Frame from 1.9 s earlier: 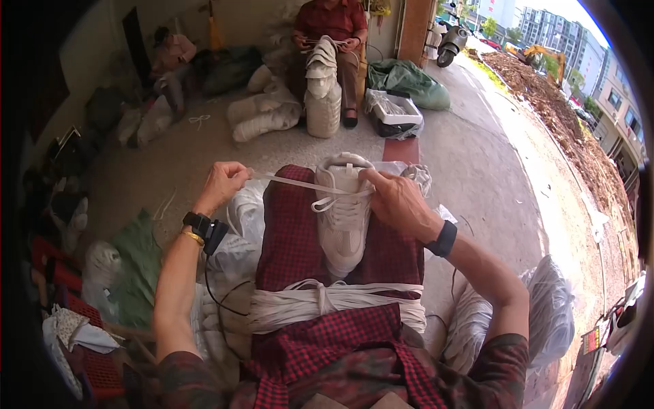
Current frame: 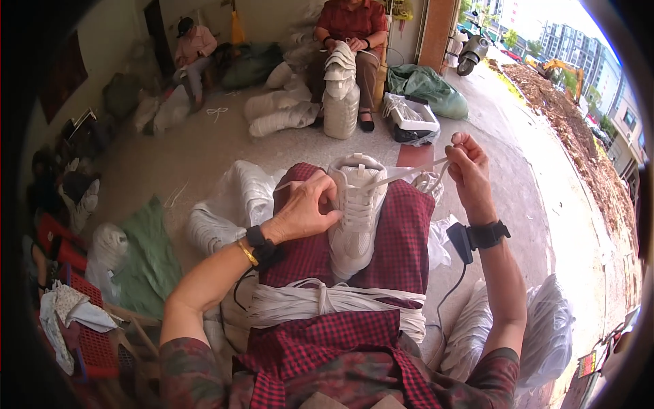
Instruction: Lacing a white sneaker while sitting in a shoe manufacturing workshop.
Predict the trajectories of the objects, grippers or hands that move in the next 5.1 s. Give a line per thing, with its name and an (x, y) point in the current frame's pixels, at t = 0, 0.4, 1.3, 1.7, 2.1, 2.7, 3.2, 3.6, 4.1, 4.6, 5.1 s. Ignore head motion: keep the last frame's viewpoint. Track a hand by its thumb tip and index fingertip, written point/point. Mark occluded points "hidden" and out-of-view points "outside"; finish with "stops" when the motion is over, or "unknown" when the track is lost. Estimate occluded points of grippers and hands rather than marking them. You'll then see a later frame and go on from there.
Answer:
white shoelace: (368, 187) (365, 193) (361, 203) (360, 201) (361, 202) (366, 196) (361, 198) (360, 198) (361, 204) stops
left hand: (336, 216)/(328, 198) (323, 197)/(331, 181) (339, 185)/(343, 167) (331, 189)/(336, 164) (346, 187)/(342, 177) (352, 190)/(348, 176) (292, 186)/(291, 182) (143, 155)/(144, 148) (235, 148)/(242, 137) (338, 178)/(345, 175) (336, 181)/(343, 178)
right hand: (448, 146)/(448, 143) (407, 199)/(408, 171) (375, 212)/(384, 183) (387, 226)/(394, 187) (387, 221)/(389, 210) (408, 196)/(412, 197) (433, 212)/(432, 206) (543, 201)/(543, 198) (441, 192)/(440, 190) (392, 197)/(395, 189) (383, 204)/(386, 194)

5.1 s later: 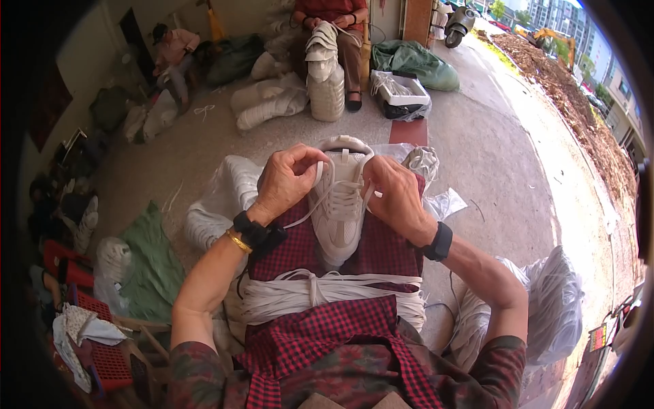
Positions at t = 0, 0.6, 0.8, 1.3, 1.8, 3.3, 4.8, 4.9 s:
white shoelace: (343, 188) (344, 188) (342, 189) (345, 191) (328, 194) (354, 190) (329, 153) (328, 153)
left hand: (318, 166)/(324, 162) (325, 175)/(323, 169) (317, 179)/(316, 175) (319, 175)/(330, 160) (320, 182)/(315, 168) (349, 172)/(350, 169) (227, 81)/(229, 83) (229, 78)/(232, 81)
right hand: (369, 185)/(370, 174) (373, 176)/(364, 164) (371, 179)/(362, 166) (373, 164)/(364, 158) (339, 173)/(335, 167) (367, 182)/(368, 167) (351, 173)/(342, 164) (353, 174)/(342, 165)

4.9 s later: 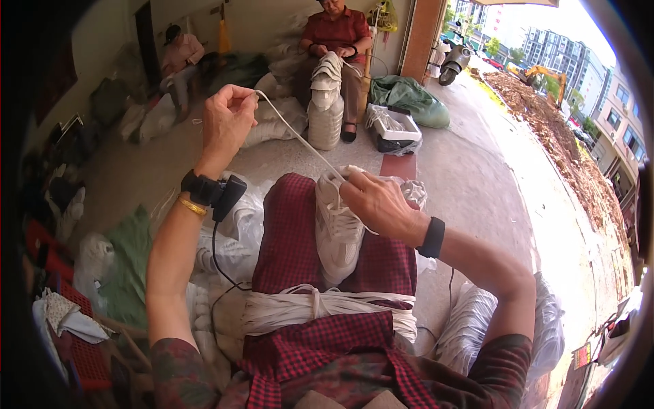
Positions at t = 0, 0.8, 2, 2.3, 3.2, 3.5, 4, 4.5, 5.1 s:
white shoelace: (335, 179) (328, 192) (346, 203) (345, 204) (349, 212) (352, 212) (350, 225) (345, 237) (346, 231)
left hand: (255, 95)/(255, 98) (259, 190)/(258, 189) (252, 192)/(252, 186) (214, 186)/(212, 181) (323, 233)/(325, 231) (331, 232)/(332, 229) (330, 231)/(332, 231) (332, 235)/(331, 246) (328, 230)/(336, 228)
right hand: (355, 201)/(346, 191) (347, 207)/(339, 193) (481, 208)/(479, 206) (495, 199)/(493, 196) (382, 198)/(379, 198) (378, 199)/(379, 198) (375, 205)/(377, 201) (365, 197)/(361, 198) (367, 216)/(365, 213)

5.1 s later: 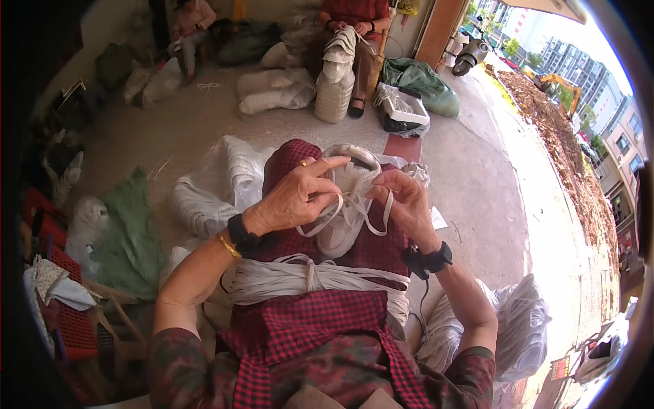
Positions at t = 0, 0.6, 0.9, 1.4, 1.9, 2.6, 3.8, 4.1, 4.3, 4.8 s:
white laced sneaker upper: (345, 201) (350, 201) (348, 202) (346, 204) (347, 199) (346, 205) (350, 205) (346, 199) (348, 199) (374, 184)
white shoelace: (352, 202) (360, 197) (360, 198) (352, 197) (351, 192) (349, 200) (356, 203) (349, 187) (345, 185) (394, 174)
left hand: (333, 199)/(341, 198) (345, 187)/(349, 184) (345, 187)/(350, 183) (349, 183)/(354, 178) (322, 173)/(333, 169) (326, 179)/(335, 170) (356, 181)/(359, 179) (323, 136)/(326, 134) (299, 140)/(306, 130) (306, 161)/(312, 156)
right hand: (374, 189)/(372, 186) (377, 192)/(379, 186) (374, 193)/(377, 185) (372, 178)/(365, 164) (394, 170)/(375, 161) (355, 175)/(350, 161) (373, 190)/(375, 168) (374, 193)/(374, 173) (377, 185)/(374, 168) (404, 157)/(395, 139)

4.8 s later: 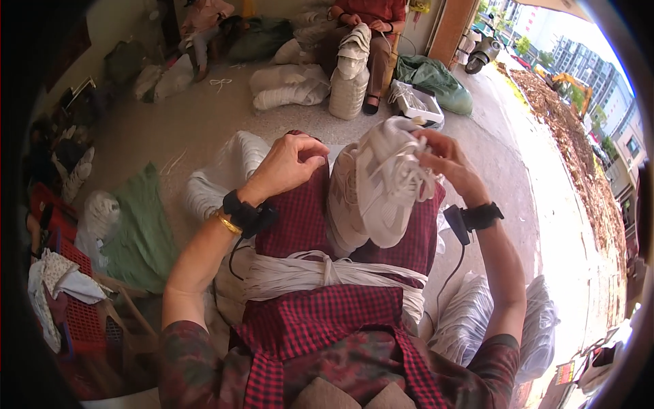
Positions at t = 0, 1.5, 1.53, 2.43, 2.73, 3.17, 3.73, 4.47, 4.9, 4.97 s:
white laced sneaker upper: (389, 182) (390, 174) (388, 179) (503, 168) (471, 181) (362, 169) hidden hidden hidden hidden
white shoelace: (408, 172) (407, 172) (406, 176) (524, 168) (489, 188) (370, 161) hidden hidden hidden hidden
stack of unlaced white sneaker uppers: (343, 204) (341, 203) (340, 204) (355, 203) (351, 185) (254, 130) (351, 179) (360, 193) (361, 188) (361, 188)
left hand: (320, 158)/(326, 153) (344, 121)/(353, 157) (345, 121)/(354, 155) (374, 158)/(374, 166) (359, 154)/(359, 142) (220, 89)/(249, 80) (346, 121)/(352, 127) (367, 159)/(345, 136) outside/(369, 379) outside
right hand: (419, 155)/(409, 137) (426, 145)/(417, 138) (417, 149)/(407, 141) (515, 177)/(509, 169) (497, 179)/(492, 176) (384, 144)/(380, 135) (414, 173)/(409, 158) (379, 178)/(386, 152) (474, 358)/(463, 345) (471, 393)/(460, 378)

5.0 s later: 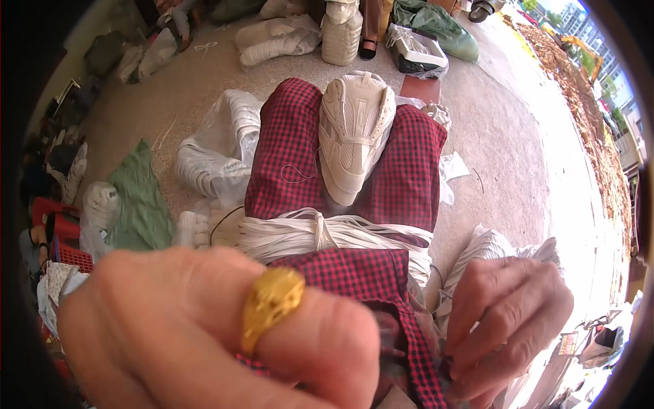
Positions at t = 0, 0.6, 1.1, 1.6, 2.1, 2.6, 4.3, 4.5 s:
right hand: (473, 404)/(462, 387) (556, 321)/(569, 319) unknown

